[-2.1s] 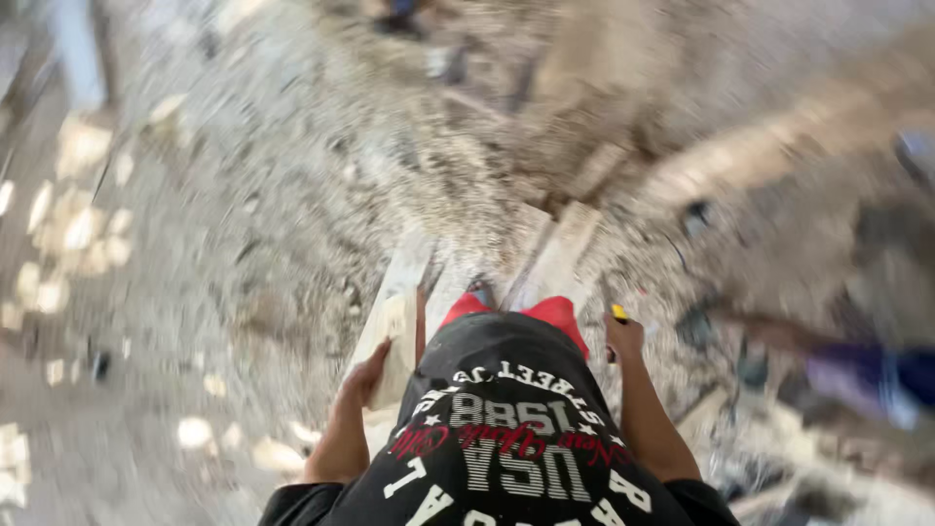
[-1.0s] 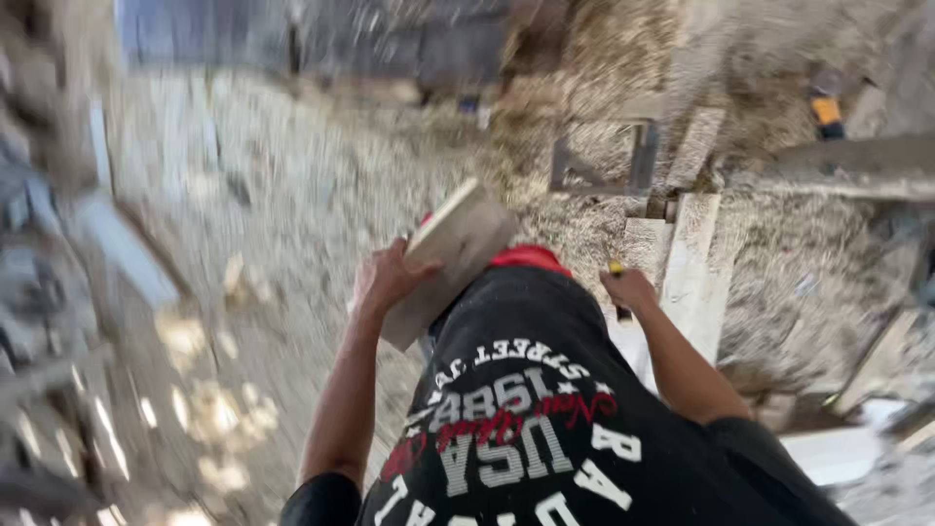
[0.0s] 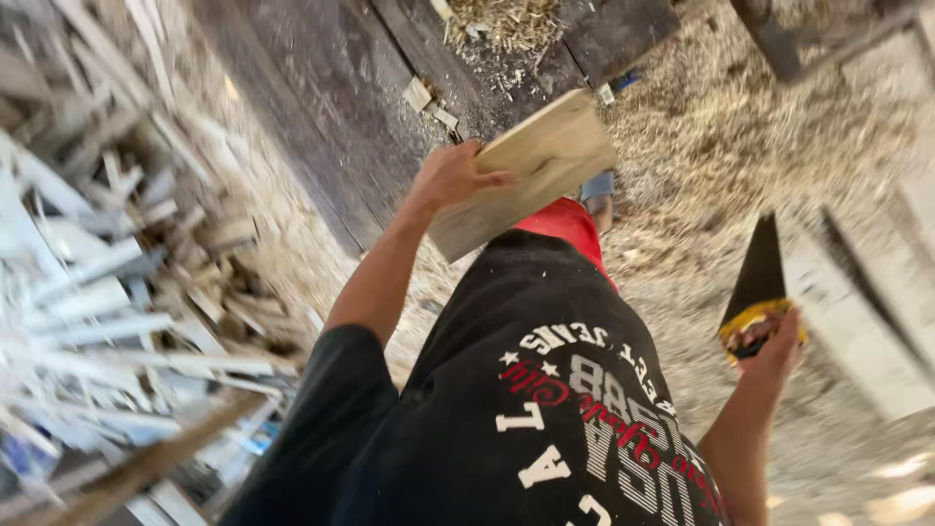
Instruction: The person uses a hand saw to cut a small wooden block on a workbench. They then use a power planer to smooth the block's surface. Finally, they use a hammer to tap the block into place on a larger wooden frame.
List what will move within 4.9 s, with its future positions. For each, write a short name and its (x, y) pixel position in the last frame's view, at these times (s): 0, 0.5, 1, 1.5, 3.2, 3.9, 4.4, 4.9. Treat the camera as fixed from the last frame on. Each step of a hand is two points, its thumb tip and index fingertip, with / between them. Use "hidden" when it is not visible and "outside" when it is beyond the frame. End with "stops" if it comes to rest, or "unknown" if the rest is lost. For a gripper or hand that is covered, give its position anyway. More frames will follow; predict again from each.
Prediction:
small wooden board: (523, 175) (375, 224) (371, 190) (371, 200) (367, 213) (362, 209) stops
yellow-handled hand saw: (760, 295) (570, 394) (445, 403) (350, 383) (291, 278) (297, 275) (314, 261) (369, 229)
left hand: (512, 186)/(478, 164) (376, 236)/(373, 200) (352, 218)/(406, 176) (353, 215)/(400, 187) (396, 215)/(397, 196) (397, 214)/(390, 194) (395, 213)/(388, 199) (378, 209)/(381, 195)
right hand: (808, 303)/(771, 304) (595, 435)/(576, 419) (443, 446)/(432, 426) (298, 423)/(309, 400) (242, 307)/(270, 306) (249, 304)/(278, 303) (258, 287)/(286, 289) (353, 230)/(361, 231)

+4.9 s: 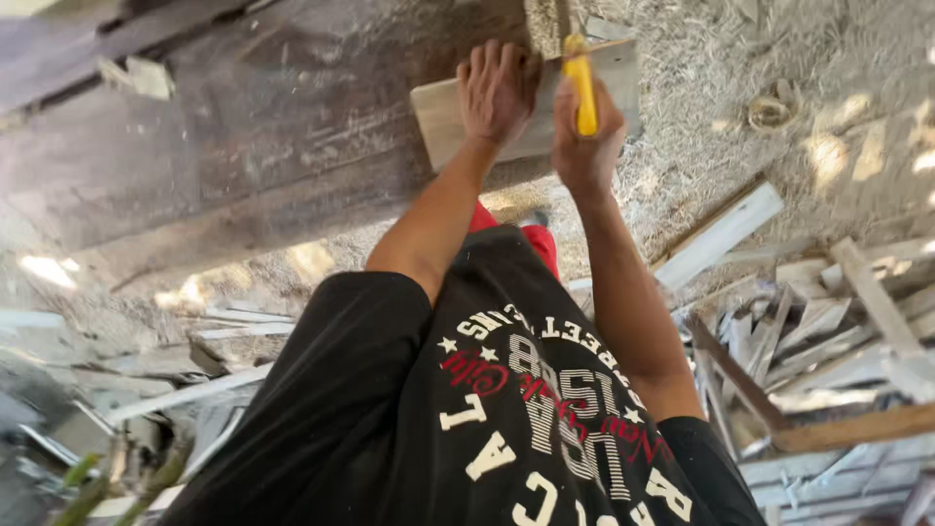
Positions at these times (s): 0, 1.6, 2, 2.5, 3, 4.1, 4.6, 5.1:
small wooden board: (526, 105) (520, 164) (520, 164) (520, 164) (520, 164) (530, 94) (525, 105) (523, 110)
yellow-handled hand saw: (574, 66) (555, 119) (556, 81) (559, 93) (579, 99) (594, 178) (598, 207) (580, 142)
left hand: (537, 75)/(518, 65) (308, 370)/(317, 346) (275, 427)/(280, 376) (351, 511)/(352, 434) (432, 183)/(431, 171) (519, 134)/(512, 66) (520, 129)/(528, 56) (520, 137)/(529, 61)
right hand: (568, 90)/(570, 87) (524, 97)/(536, 84) (551, 99)/(559, 66) (539, 112)/(553, 83) (573, 142)/(571, 136) (615, 294)/(625, 261) (622, 282)/(631, 250) (593, 210)/(607, 177)

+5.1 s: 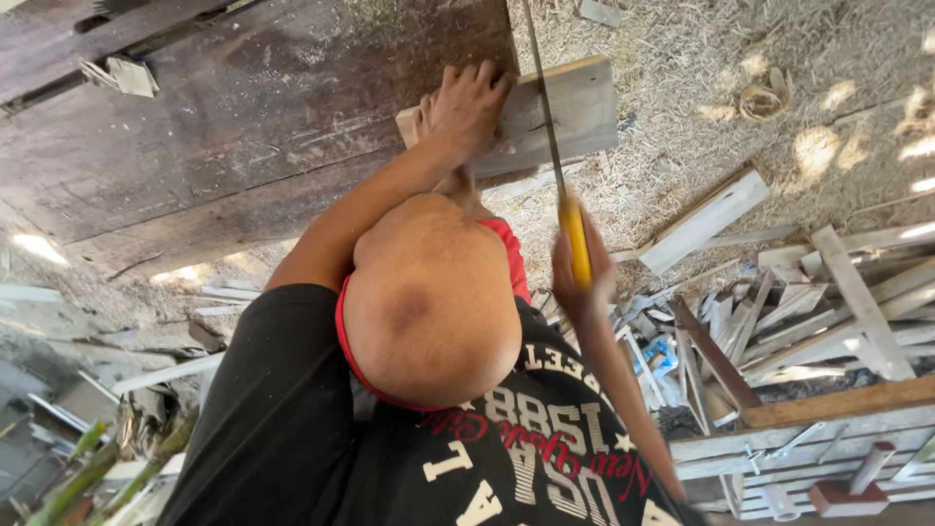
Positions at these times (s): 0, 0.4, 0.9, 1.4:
small wooden board: (510, 123) (515, 119) (517, 126) (527, 134)
yellow-handled hand saw: (558, 168) (558, 86) (559, 140) (562, 146)
left hand: (506, 147)/(516, 75) (511, 143)/(518, 73) (504, 146)/(509, 89) (585, 117)/(595, 74)
right hand: (567, 233)/(581, 202) (554, 139)/(562, 117) (558, 201)/(573, 174) (565, 205)/(581, 173)

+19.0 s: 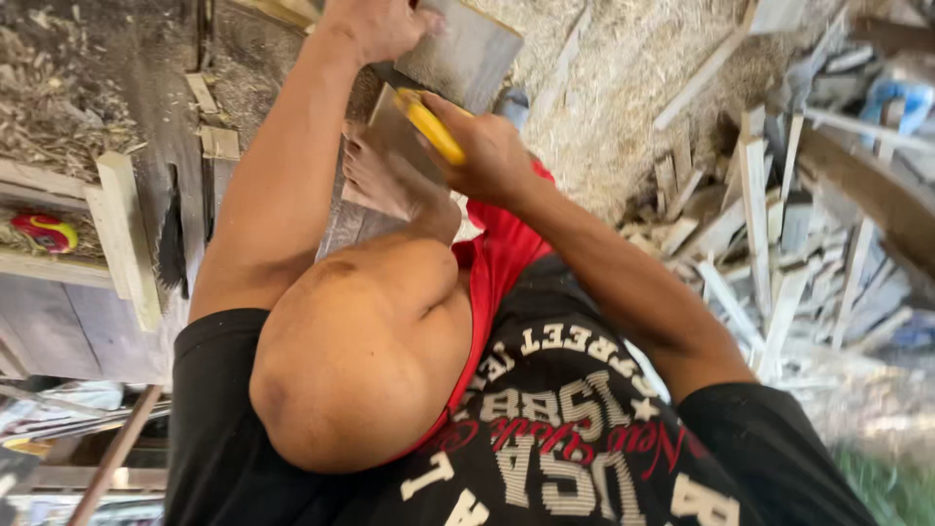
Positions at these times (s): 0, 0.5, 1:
yellow-handled hand saw: (409, 105) (428, 110) (491, 158)
right hand: (429, 138)/(425, 90) (459, 155)/(449, 103) (540, 239)/(526, 188)

